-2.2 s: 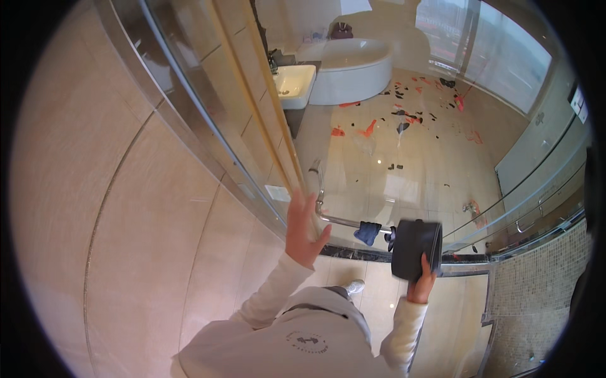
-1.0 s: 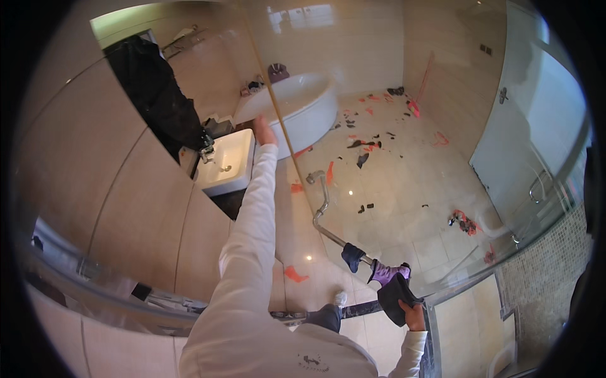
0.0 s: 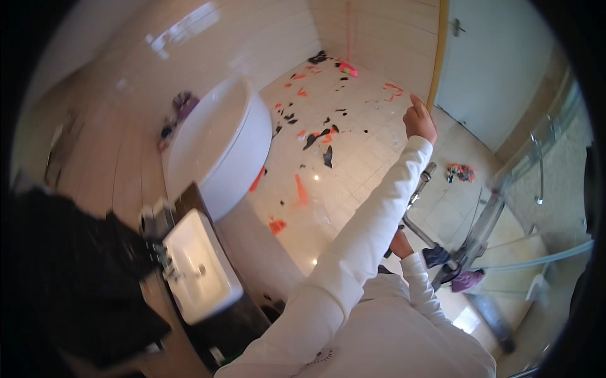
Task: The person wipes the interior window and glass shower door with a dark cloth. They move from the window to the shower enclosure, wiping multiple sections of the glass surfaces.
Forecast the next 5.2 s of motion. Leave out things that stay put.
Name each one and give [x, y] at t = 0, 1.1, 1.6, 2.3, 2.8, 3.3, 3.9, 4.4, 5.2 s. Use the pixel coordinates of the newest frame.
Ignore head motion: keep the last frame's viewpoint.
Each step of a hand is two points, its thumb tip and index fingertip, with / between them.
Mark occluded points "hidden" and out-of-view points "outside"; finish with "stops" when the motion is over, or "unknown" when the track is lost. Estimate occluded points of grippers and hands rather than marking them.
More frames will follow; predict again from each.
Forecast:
dark gray cleaning cloth: [391, 246] [386, 192] [447, 178] [499, 162] [527, 129] [533, 119] [534, 129] [536, 135] [533, 146]
glass door with rags on its handle: [488, 189] [470, 364] outside stops
glass shower door with chrome handle: [540, 156] [540, 156] [540, 156] [540, 156] [540, 156] [558, 148] [560, 158] [557, 161] [568, 158]
left hand: [409, 92]/[428, 115] [352, 226]/[366, 244] [399, 111]/[400, 117] [466, 103]/[465, 109] [504, 89]/[504, 94] [507, 102]/[505, 106] [519, 118]/[519, 123] [514, 103]/[513, 106] [557, 115]/[565, 112]
right hand: [381, 230]/[381, 228] [386, 190]/[388, 192] [451, 176]/[451, 181] [506, 164]/[505, 171] [530, 129]/[530, 136] [533, 119]/[533, 127] [533, 128]/[533, 132] [536, 136]/[538, 140] [537, 151]/[538, 161]

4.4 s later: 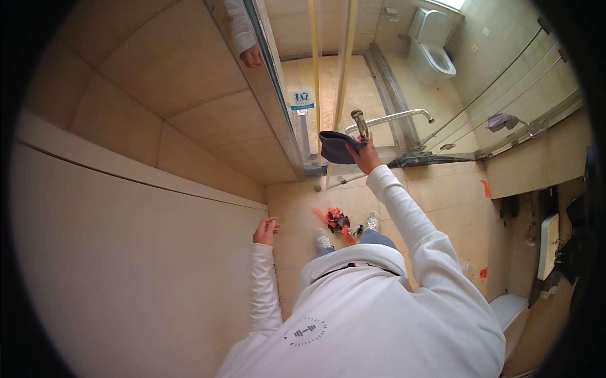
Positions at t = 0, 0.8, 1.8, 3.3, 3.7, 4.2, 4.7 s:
dark gray cleaning cloth: [338, 147] [330, 148] [528, 50] [533, 37] [505, 75] [500, 63] [523, 32]
glass shower door with chrome handle: [402, 94] [378, 69] [404, 30] [462, 31] stops
left hand: [275, 220]/[277, 219] [385, 97]/[372, 67] [363, 58]/[342, 36] [460, 51]/[457, 30] [461, 51]/[458, 30] [461, 50]/[457, 29] [483, 50]/[466, 27]
right hand: [348, 147]/[352, 141] [341, 136]/[342, 130] [513, 41]/[525, 41] [523, 37]/[529, 32] [495, 70]/[503, 69] [496, 65]/[502, 59] [519, 46]/[523, 38]

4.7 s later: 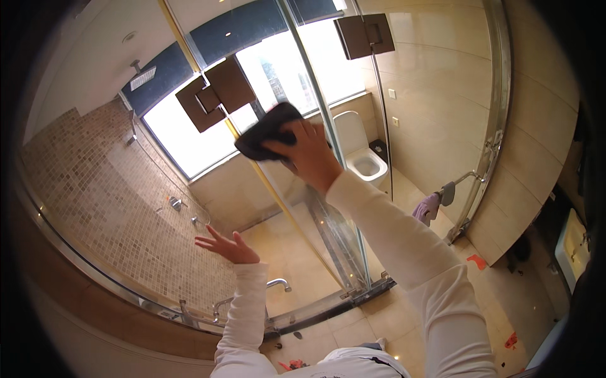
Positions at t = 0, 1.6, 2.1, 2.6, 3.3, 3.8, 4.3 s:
dark gray cleaning cloth: [270, 133] [330, 237] [301, 149] [291, 91] [253, 107] [303, 190] [356, 213]
right hand: [287, 160]/[270, 147] [326, 244]/[320, 241] [309, 166]/[300, 157] [305, 115]/[293, 106] [271, 126]/[259, 114] [308, 198]/[303, 189] [351, 208]/[362, 197]

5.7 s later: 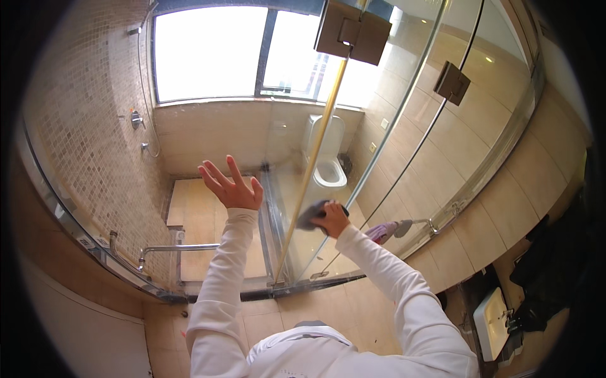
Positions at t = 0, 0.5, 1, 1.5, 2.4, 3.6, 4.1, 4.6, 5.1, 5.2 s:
dark gray cleaning cloth: [319, 215] [354, 163] [338, 99] [299, 228] [138, 285] [303, 110] [65, 123] [50, 135] [217, 71] [277, 92]
left hand: [254, 176]/[230, 154] [250, 178]/[223, 156] [245, 181]/[209, 161] [234, 187]/[207, 161] [124, 283]/[129, 274] [295, 137]/[323, 113] [79, 144]/[62, 121] [68, 136]/[54, 131] [246, 107]/[245, 68] [289, 127]/[302, 89]
right hand: [320, 215]/[322, 203] [350, 175]/[355, 160] [335, 132]/[345, 112] [303, 237]/[303, 225] [166, 277]/[164, 269] [284, 248]/[276, 248] [205, 247]/[201, 247] [219, 248]/[214, 248] [293, 240]/[285, 240] [297, 240]/[288, 241]

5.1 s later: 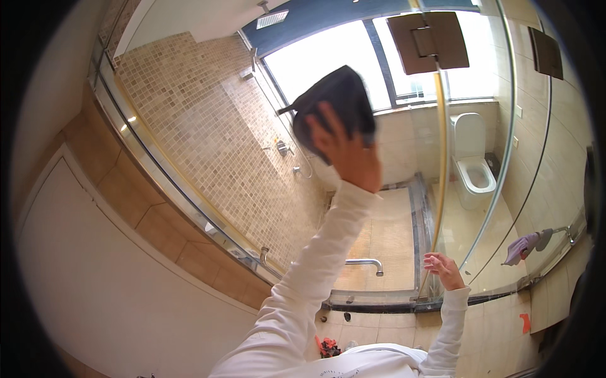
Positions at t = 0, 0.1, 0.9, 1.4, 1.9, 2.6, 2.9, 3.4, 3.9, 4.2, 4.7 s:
dark gray cleaning cloth: [333, 112] [394, 117] [191, 180] [221, 166] [423, 119] [205, 169] [197, 187] [310, 116] [389, 144] [238, 149] [205, 167]
left hand: [372, 137]/[356, 104] [416, 148]/[415, 110] [211, 190]/[204, 183] [246, 171]/[237, 162] [441, 149]/[442, 118] [223, 184]/[215, 177] [213, 191]/[205, 185] [345, 135]/[329, 111] [389, 173]/[409, 148] [249, 169]/[248, 149] [228, 173]/[219, 169]
right hand: [434, 257]/[427, 257] [437, 258]/[429, 258] [336, 281]/[333, 281] [352, 291]/[350, 291] [418, 272]/[413, 272] [332, 278]/[330, 279] [337, 285]/[334, 286] [404, 271]/[400, 273] [412, 269]/[407, 272] [365, 282]/[361, 285] [369, 284]/[364, 286]

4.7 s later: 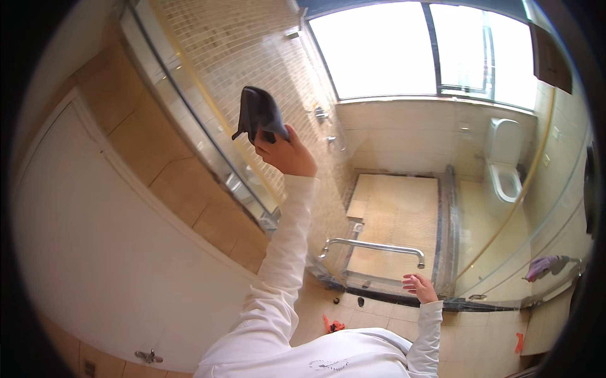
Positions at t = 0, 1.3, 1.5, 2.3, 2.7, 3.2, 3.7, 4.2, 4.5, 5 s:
dark gray cleaning cloth: [259, 115] [229, 127] [244, 138] [554, 182] [541, 254] [479, 225] [386, 83] [368, 102] [533, 112] [522, 99]
left hand: [291, 127]/[277, 120] [253, 143]/[244, 132] [267, 152]/[255, 145] [552, 212]/[568, 185] [533, 228]/[541, 228] [439, 227]/[443, 207] [336, 260]/[349, 254] [395, 275]/[407, 275] [449, 275]/[457, 280] [452, 273]/[461, 279]
right hand: [412, 276]/[405, 278] [385, 277]/[379, 280] [391, 281]/[385, 283] [489, 276]/[475, 274] [539, 284]/[537, 249] [508, 241]/[504, 215] [367, 111]/[367, 80] [368, 125]/[344, 101] [521, 138]/[519, 109] [499, 128]/[502, 98]

